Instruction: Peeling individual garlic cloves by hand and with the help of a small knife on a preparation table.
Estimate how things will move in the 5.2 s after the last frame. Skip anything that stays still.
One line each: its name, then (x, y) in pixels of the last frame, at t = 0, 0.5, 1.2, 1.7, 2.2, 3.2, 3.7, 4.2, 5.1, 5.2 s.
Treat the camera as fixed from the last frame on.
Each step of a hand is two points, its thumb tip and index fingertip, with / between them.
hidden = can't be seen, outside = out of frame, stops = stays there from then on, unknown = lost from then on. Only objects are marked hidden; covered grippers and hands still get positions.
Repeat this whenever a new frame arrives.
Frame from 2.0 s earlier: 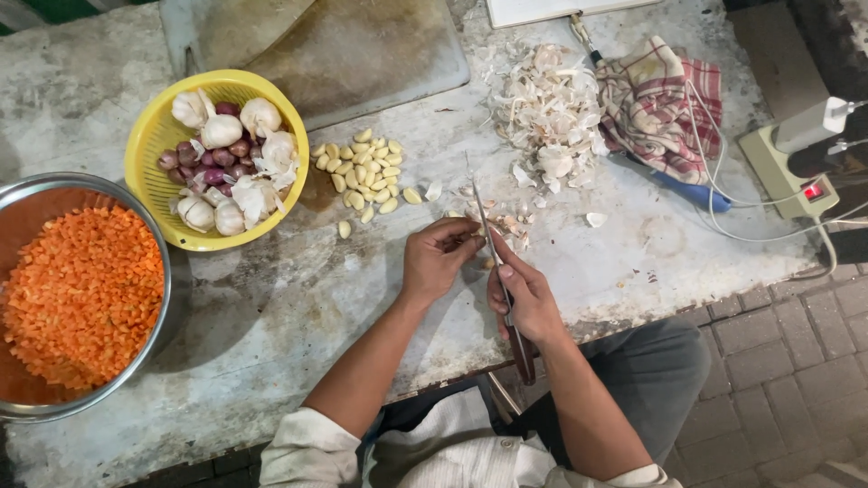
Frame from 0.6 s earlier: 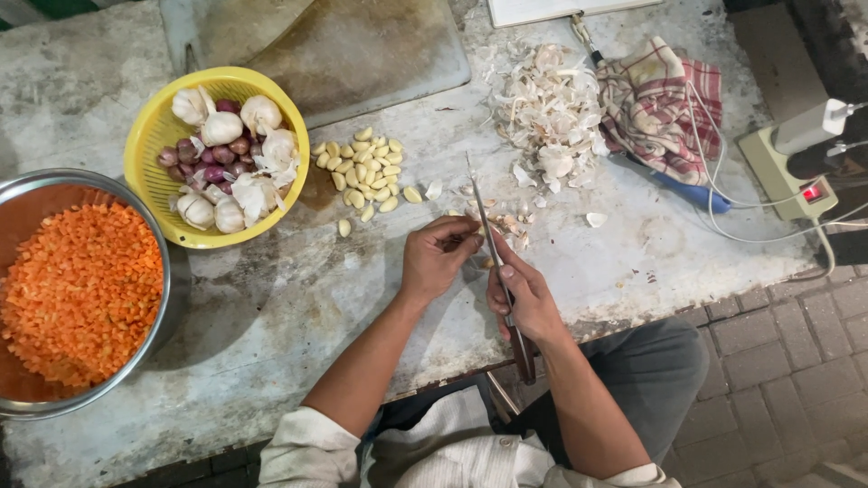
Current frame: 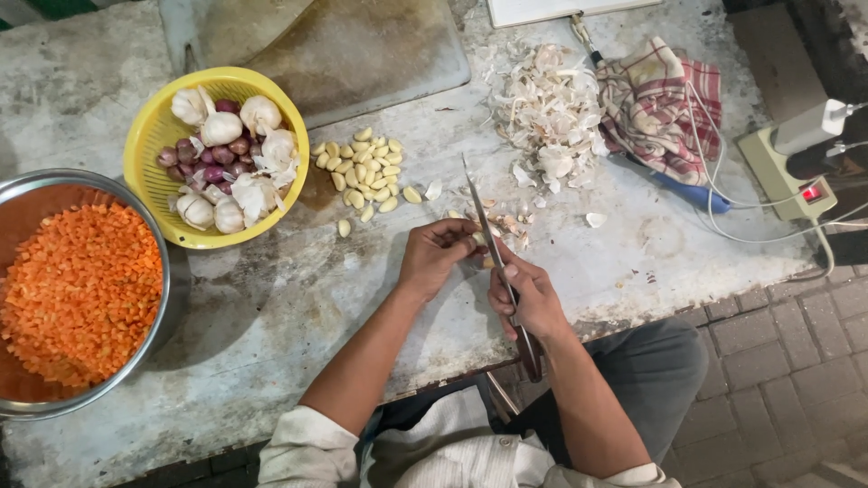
left hand: (483, 243)/(483, 229) (483, 239)/(482, 226) (476, 233)/(479, 220) (477, 234)/(480, 223) (480, 239)/(480, 230) (481, 237)/(476, 222) (472, 232)/(468, 216) (483, 237)/(474, 218) stops

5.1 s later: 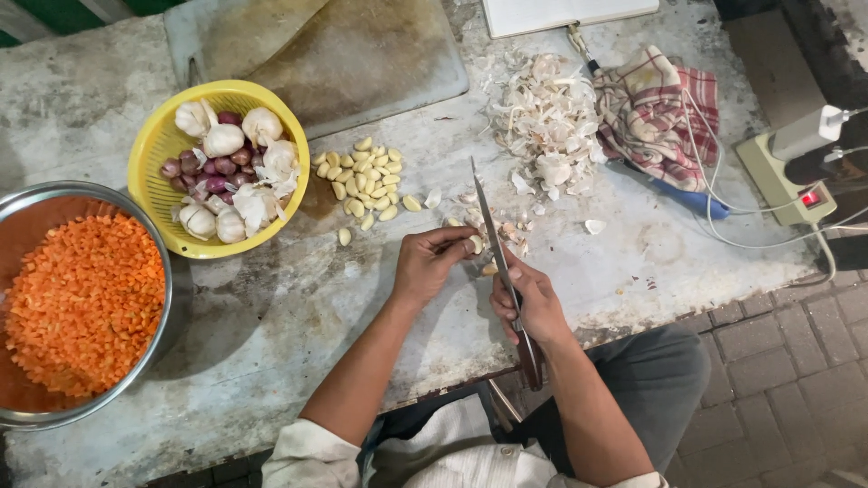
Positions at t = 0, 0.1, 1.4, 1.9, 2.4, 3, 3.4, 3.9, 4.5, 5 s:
knife with brown handle: (506, 278) (507, 275) (524, 264) (520, 267) (510, 271) (499, 274) (499, 276) (500, 276) (505, 271) (515, 265)
left hand: (472, 243)/(473, 228) (468, 240)/(475, 228) (453, 233)/(460, 223) (466, 244)/(474, 240) (477, 244)/(472, 228) (476, 243)/(470, 233) (476, 245)/(470, 237) (475, 241)/(476, 234) (478, 252)/(472, 234) (465, 246)/(467, 221)
right hand: (511, 267)/(494, 239) (513, 263)/(495, 235) (537, 253)/(539, 218) (534, 254)/(507, 242) (521, 262)/(505, 249) (509, 269)/(491, 241) (507, 269)/(491, 240) (508, 270)/(489, 242) (514, 266)/(497, 236) (523, 262)/(508, 232)

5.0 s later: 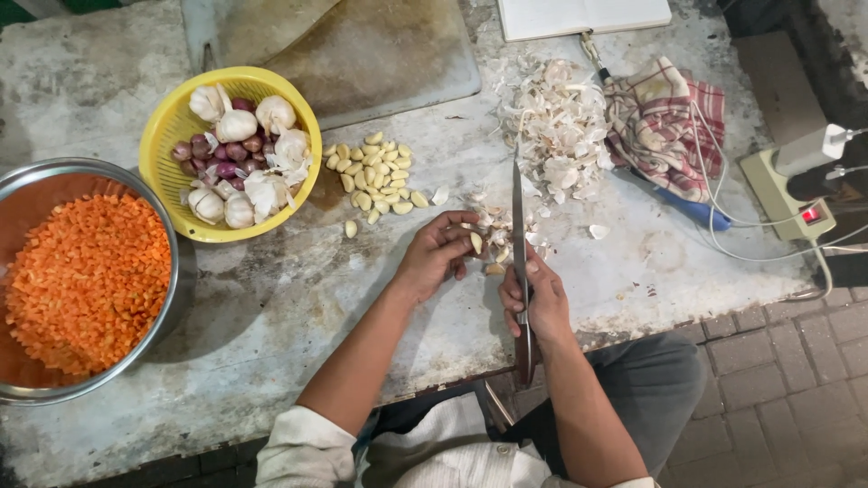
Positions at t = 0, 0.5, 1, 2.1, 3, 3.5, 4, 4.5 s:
knife with brown handle: (521, 264) (533, 261) (533, 262) (500, 279) (503, 286) (506, 277) stops
garlic clove: (463, 220) (463, 220) (463, 220) (478, 237) stops
left hand: (473, 243)/(476, 218) (382, 196)/(383, 186) (443, 220)/(448, 213) (484, 243)/(484, 227) (477, 238)/(475, 226) stops
right hand: (530, 262)/(515, 232) (547, 252)/(530, 231) (547, 255)/(529, 252) (506, 274)/(498, 237) (505, 273)/(494, 243) (516, 271)/(493, 239) (515, 271)/(497, 240) (518, 268)/(501, 236)

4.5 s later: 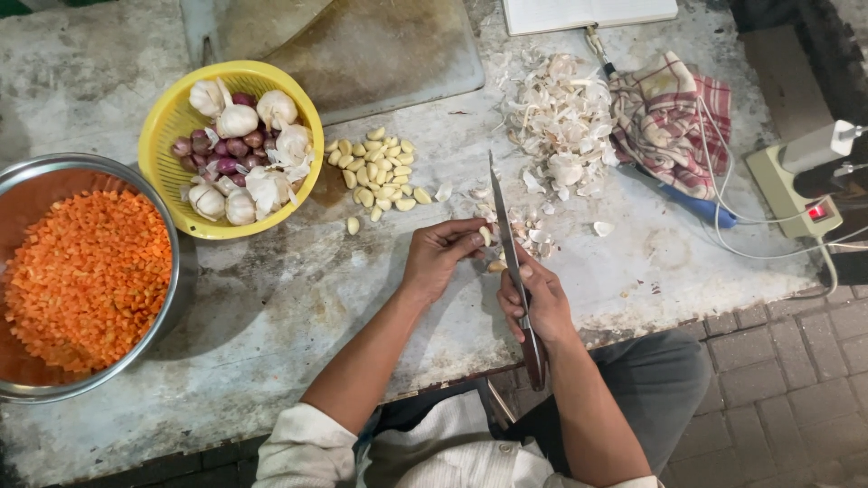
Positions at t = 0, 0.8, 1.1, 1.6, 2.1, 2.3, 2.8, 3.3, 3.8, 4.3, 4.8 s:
knife with brown handle: (514, 271) (525, 267) (527, 264) (530, 262) (529, 261) (522, 263) (512, 269) (507, 271) (506, 274) (508, 281) (516, 271)
garlic clove: (484, 236) (476, 233) (463, 224) (428, 226) (389, 228) stops
garlic clove: hidden hidden hidden hidden hidden (483, 228) (493, 238) stops
left hand: (483, 237)/(482, 220) (465, 227)/(478, 210) (454, 223)/(471, 212) (377, 197)/(377, 195) (486, 245)/(492, 235) (477, 227)/(483, 218) (487, 235)/(490, 227) (486, 239)/(488, 232) (486, 240)/(489, 240) (486, 241)/(488, 253) (505, 249)/(499, 232)
right hand: (523, 266)/(506, 233) (536, 257)/(520, 228) (540, 253)/(515, 238) (543, 254)/(534, 245) (544, 257)/(527, 240) (534, 260)/(514, 240) (523, 269)/(504, 243) (518, 269)/(502, 239) (515, 271)/(501, 241) (514, 269)/(500, 242) (526, 263)/(501, 240)

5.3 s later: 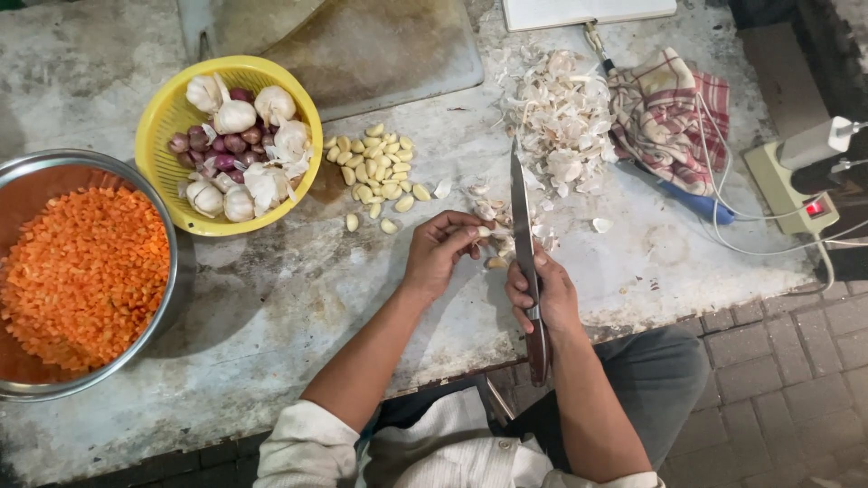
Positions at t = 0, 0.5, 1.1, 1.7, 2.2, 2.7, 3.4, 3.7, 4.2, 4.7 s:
knife with brown handle: (526, 263) (523, 262) (509, 268) (508, 270) (511, 267) (511, 266) (511, 264) (511, 263) (513, 263) (522, 261)
garlic clove: (483, 232) (476, 221) (492, 231) (491, 232) (492, 234) (491, 231) (492, 228) (491, 228) (478, 228) (469, 216)
left hand: (479, 230)/(481, 221) (476, 227)/(476, 206) (491, 241)/(488, 219) (488, 242)/(486, 223) (487, 238)/(485, 223) (491, 241)/(487, 223) (485, 237)/(485, 221) (482, 232)/(483, 218) (473, 229)/(474, 219) (468, 223)/(463, 216)
right hand: (535, 256)/(516, 233) (533, 254)/(513, 242) (518, 265)/(505, 234) (515, 265)/(504, 237) (522, 262)/(509, 234) (521, 263)/(509, 235) (522, 262)/(510, 234) (524, 263)/(513, 233) (524, 260)/(514, 232) (533, 255)/(524, 227)

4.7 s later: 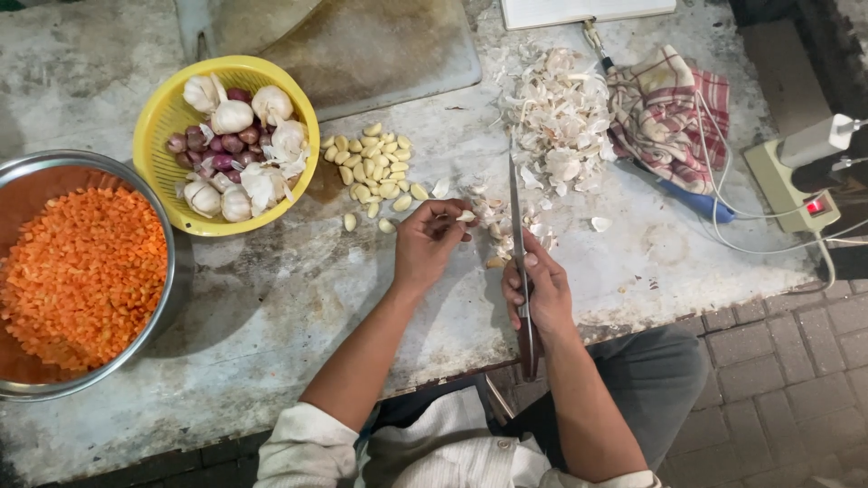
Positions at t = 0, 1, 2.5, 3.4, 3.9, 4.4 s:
knife with brown handle: (519, 260) (502, 270) (515, 264) (511, 263) (516, 263) (536, 251)
garlic clove: (467, 216) (486, 233) (481, 227) (445, 230) hidden hidden
left hand: (465, 222)/(461, 215) (481, 236)/(479, 225) (475, 229)/(481, 215) (444, 202)/(453, 221) (380, 175)/(380, 183) (513, 260)/(515, 236)
right hand: (531, 255)/(521, 226) (510, 265)/(498, 235) (522, 255)/(504, 232) (520, 256)/(505, 232) (524, 257)/(507, 234) (552, 239)/(531, 225)

